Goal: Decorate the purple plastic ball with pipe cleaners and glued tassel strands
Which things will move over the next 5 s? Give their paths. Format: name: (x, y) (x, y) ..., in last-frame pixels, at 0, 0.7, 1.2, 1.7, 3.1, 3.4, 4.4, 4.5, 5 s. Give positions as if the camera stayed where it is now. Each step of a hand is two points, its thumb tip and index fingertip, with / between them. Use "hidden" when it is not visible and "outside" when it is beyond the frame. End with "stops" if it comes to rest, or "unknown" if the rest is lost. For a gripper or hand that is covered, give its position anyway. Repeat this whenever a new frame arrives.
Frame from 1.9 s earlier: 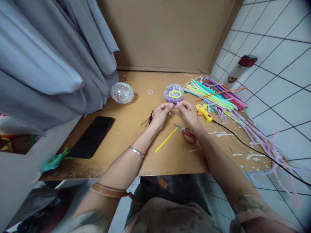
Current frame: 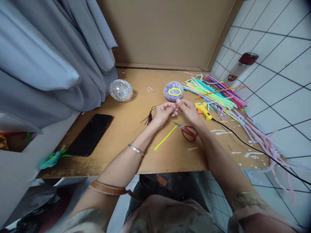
short dark tassel strand: (175, 105) (168, 103) (169, 104) (172, 104) (172, 104) (172, 104) stops
left hand: (180, 105)/(176, 109) (169, 98)/(166, 102) (171, 100)/(167, 104) (172, 101)/(169, 106) (172, 104)/(171, 107) (172, 105)/(172, 108) (169, 98)/(166, 102) (169, 98)/(166, 103) (170, 99)/(168, 104)
right hand: (176, 98)/(178, 110) (181, 85)/(177, 101) (177, 95)/(176, 107) unknown

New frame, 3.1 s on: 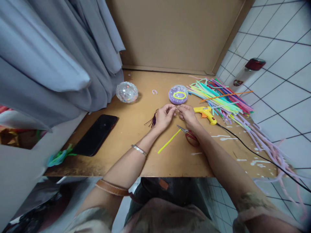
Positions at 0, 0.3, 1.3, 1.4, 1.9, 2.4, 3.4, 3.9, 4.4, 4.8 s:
left hand: (177, 108)/(175, 110) (177, 109)/(176, 111) (174, 101)/(170, 106) (174, 101)/(171, 106) (175, 103)/(172, 107) (178, 106)/(175, 110) (180, 112)/(175, 115) (178, 108)/(176, 111) (179, 109)/(177, 112) (180, 111)/(176, 113)
right hand: (175, 107)/(180, 111) (175, 107)/(180, 111) (174, 106)/(176, 106) (174, 106)/(176, 106) (174, 106)/(176, 106) (175, 107)/(176, 107) (175, 111)/(174, 108) (178, 109)/(178, 109) stops

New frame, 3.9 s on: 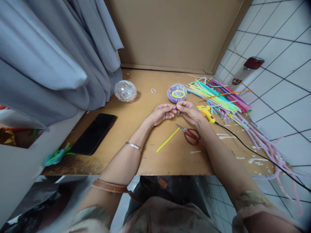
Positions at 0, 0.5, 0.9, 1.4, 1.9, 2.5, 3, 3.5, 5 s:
red-handled scissors: (189, 134) (189, 134) (189, 134) (187, 132) (186, 112) (178, 112) (181, 111) stops
short dark tassel strand: (176, 106) (176, 106) (176, 107) (175, 111) (174, 108) (171, 103) stops
left hand: (177, 107)/(175, 110) (178, 108)/(176, 111) (179, 109)/(175, 112) (179, 108)/(174, 111) (176, 106)/(173, 108) (172, 99)/(169, 102) (173, 100)/(169, 104) (174, 101)/(170, 105) (174, 102)/(172, 106)
right hand: (176, 107)/(177, 108) (176, 107)/(176, 108) (175, 108)/(176, 108) (189, 133)/(188, 131) (183, 114)/(183, 105) (178, 109)/(173, 109) (181, 105)/(174, 114) (181, 105)/(172, 112) (177, 109)/(175, 116)

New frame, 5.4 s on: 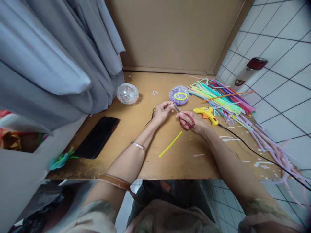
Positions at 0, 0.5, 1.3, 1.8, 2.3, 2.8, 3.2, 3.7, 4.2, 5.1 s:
right hand: (178, 112)/(177, 119) (178, 111)/(179, 119) (176, 114)/(179, 120) (174, 117)/(182, 119) (178, 112)/(178, 119) (179, 110)/(178, 119) (178, 110)/(178, 119) (177, 110)/(178, 119) (176, 110)/(178, 121) (173, 113)/(179, 121)

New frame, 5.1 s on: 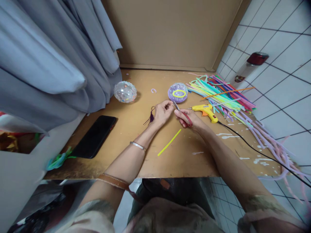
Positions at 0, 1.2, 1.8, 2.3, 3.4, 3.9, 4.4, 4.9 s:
left hand: (173, 106)/(173, 109) (173, 107)/(173, 109) (174, 106)/(173, 108) (173, 100)/(170, 104) (173, 101)/(171, 104) stops
right hand: (171, 111)/(178, 119) (173, 111)/(179, 119) (174, 111)/(178, 118) (174, 109)/(181, 117) stops

